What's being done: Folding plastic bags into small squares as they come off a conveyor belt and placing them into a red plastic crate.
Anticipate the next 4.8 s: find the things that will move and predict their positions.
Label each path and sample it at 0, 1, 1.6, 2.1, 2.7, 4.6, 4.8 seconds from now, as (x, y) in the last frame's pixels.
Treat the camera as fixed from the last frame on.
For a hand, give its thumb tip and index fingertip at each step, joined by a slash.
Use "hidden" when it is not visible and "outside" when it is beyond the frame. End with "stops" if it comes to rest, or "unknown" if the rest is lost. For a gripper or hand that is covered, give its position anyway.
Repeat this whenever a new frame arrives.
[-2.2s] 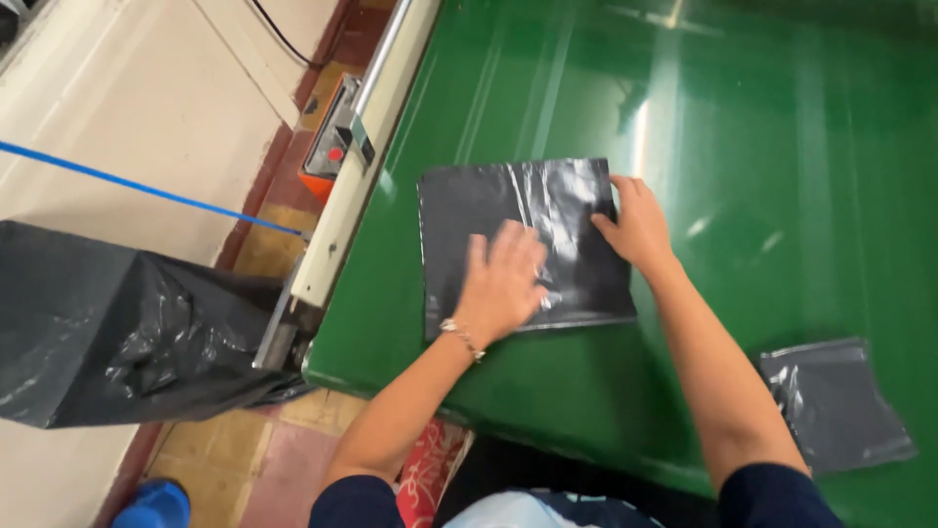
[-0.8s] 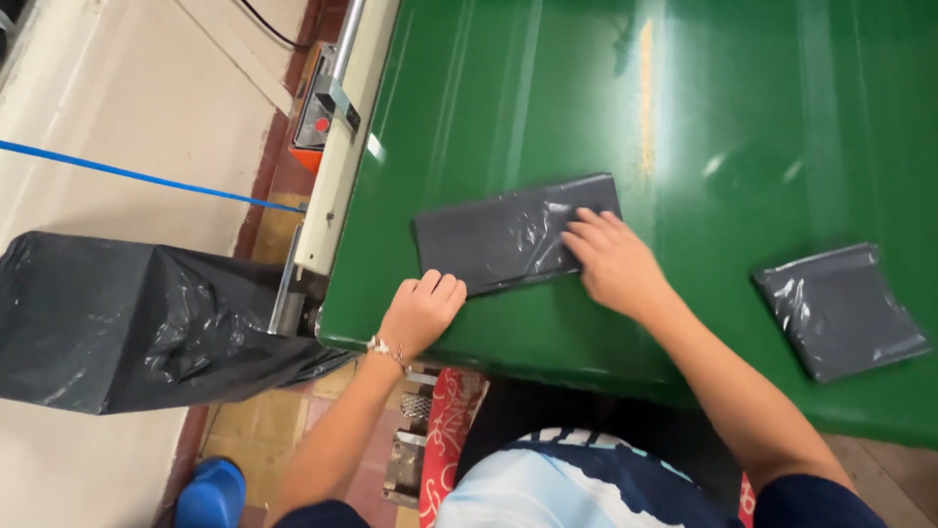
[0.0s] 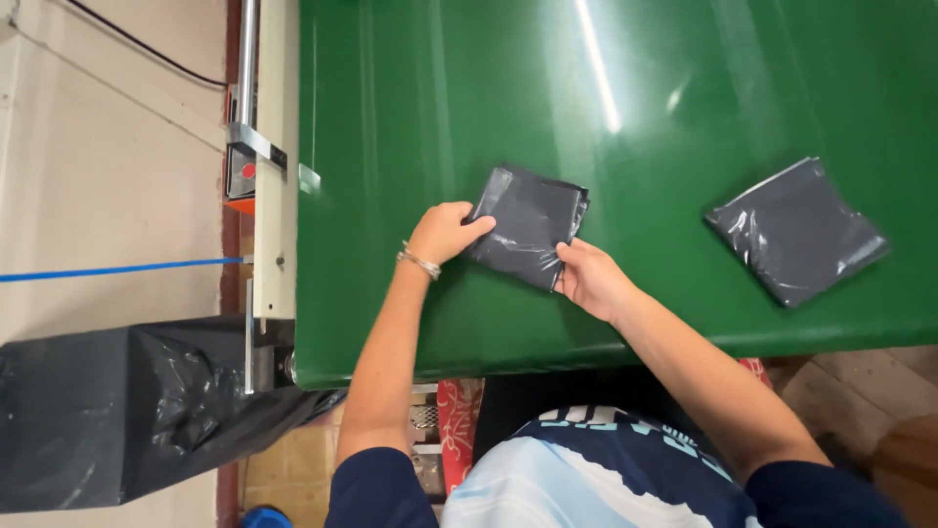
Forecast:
black plastic bag: (528, 224) (656, 243) (801, 229) (830, 261) outside hidden hidden
left hand: (488, 209)/(472, 224) (624, 211)/(614, 197) (785, 183)/(753, 174) (841, 221)/(838, 194) (927, 492)/(937, 474) (699, 400)/(699, 398) (641, 370)/(640, 377)
right hand: (555, 245)/(545, 238) (663, 247)/(726, 193) (829, 239)/(902, 201) (868, 262)/outside outside outside (844, 362)/(851, 341)

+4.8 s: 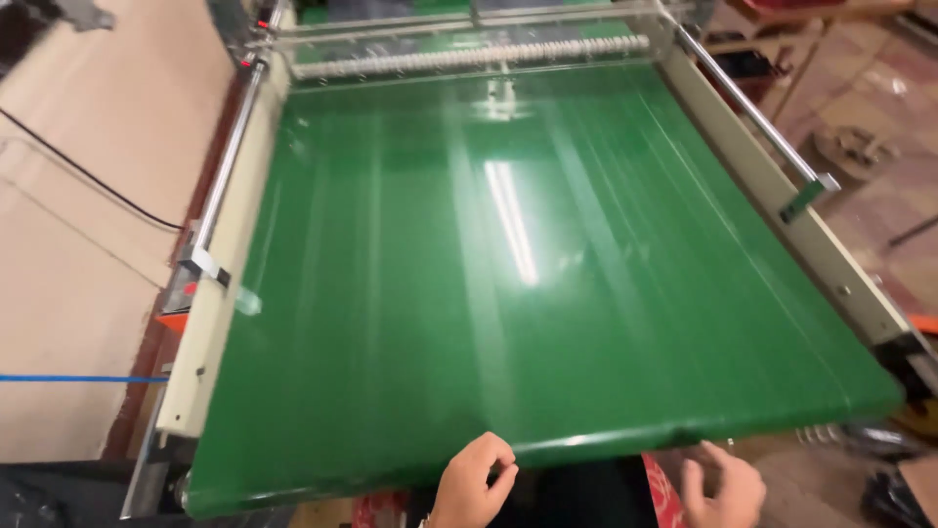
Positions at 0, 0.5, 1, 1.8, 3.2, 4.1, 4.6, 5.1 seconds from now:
black plastic bag: hidden hidden (548, 86) (631, 248) (642, 284) (660, 301) (679, 327) (622, 303)
left hand: (507, 465)/(505, 471) (484, 432)/(498, 428) (543, 450)/(535, 449) (629, 353)/(610, 333) (732, 366)/(722, 314) (636, 453)/(634, 397) (591, 441)/(603, 437) (547, 253)/(530, 244)
right hand: (691, 460)/(694, 441) (603, 388)/(601, 383) (653, 417)/(648, 411) (721, 367)/(757, 349) (748, 377)/(779, 381) (786, 351)/(796, 324) (807, 436)/(796, 407) (681, 271)/(690, 270)

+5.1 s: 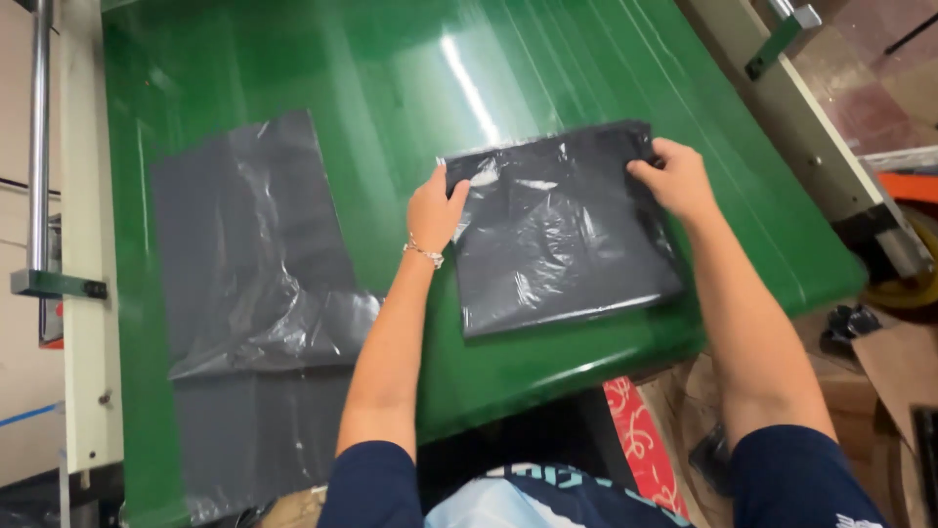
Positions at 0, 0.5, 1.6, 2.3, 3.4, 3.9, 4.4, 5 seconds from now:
black plastic bag: (560, 230) (558, 229) (554, 276) (564, 297) (592, 263) (591, 272) stops
black plastic bag: (261, 315) (261, 315) (261, 315) (261, 315) (261, 315) (271, 331) (233, 369) (243, 376)
left hand: (466, 182)/(446, 172) (473, 175)/(449, 155) (485, 342)/(474, 317) (556, 290)/(559, 306) (504, 256)/(504, 243) (251, 326)/(263, 325) (230, 493)/(235, 473) (281, 492)/(238, 468)
right hand: (632, 168)/(643, 165) (597, 158)/(612, 111) (643, 299)/(630, 293) (562, 358)/(537, 343) (538, 285)/(535, 244) (444, 304)/(449, 251) (338, 392)/(312, 330) (371, 470)/(322, 416)

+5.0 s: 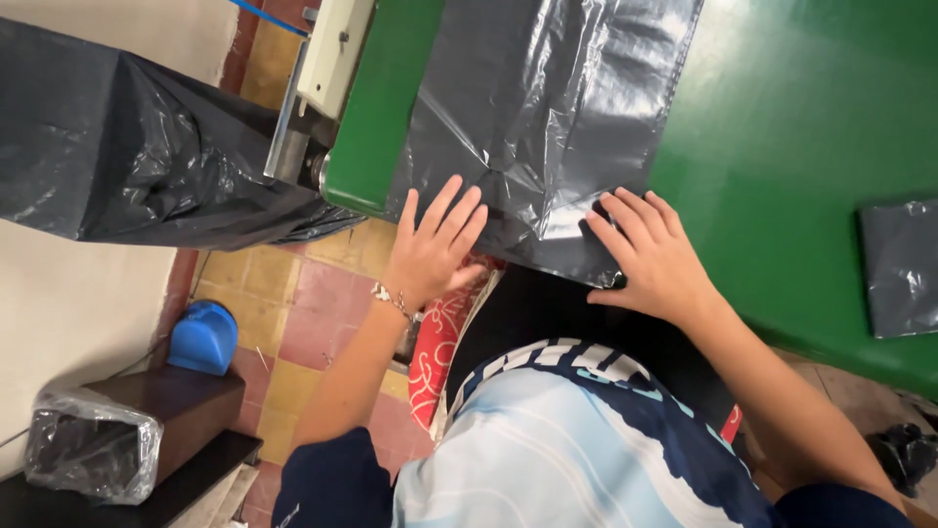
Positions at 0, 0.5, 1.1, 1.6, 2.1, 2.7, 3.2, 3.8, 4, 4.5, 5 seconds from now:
black plastic bag: (542, 117) (537, 105) (549, 99) (584, 76) (598, 44) (590, 48) (580, 93) (589, 100) (599, 98) (641, 126) (682, 157)
left hand: (485, 253)/(487, 206) (447, 203)/(446, 202) (425, 200)/(434, 197) (475, 132)/(477, 121) outside (621, 80)/(617, 42) (419, 0)/(485, 30) (506, 164)/(496, 136) (501, 147)/(491, 153) (590, 39)/(587, 103) (666, 119)/(655, 103)
right hand: (579, 292)/(586, 215) (564, 290)/(573, 205) (630, 224)/(608, 211) (716, 188)/(730, 176) outside outside (680, 111)/(682, 114) (668, 153)/(672, 140) (629, 154)/(618, 120) (634, 196)/(622, 198) (682, 195)/(710, 171)

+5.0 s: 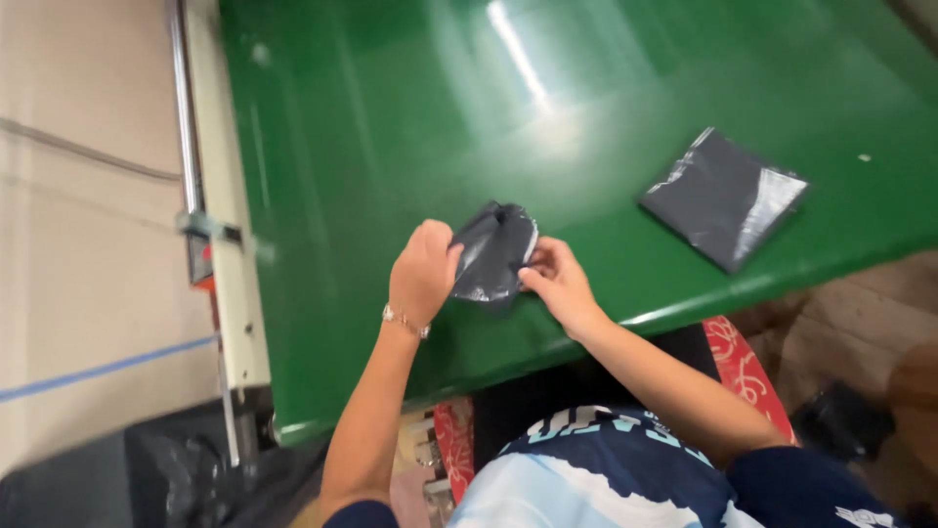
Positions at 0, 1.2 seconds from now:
black plastic bag: (492, 255) (817, 230)
left hand: (460, 244)/(448, 239) (808, 198)/(799, 178)
right hand: (520, 272)/(530, 244) (834, 208)/(874, 149)

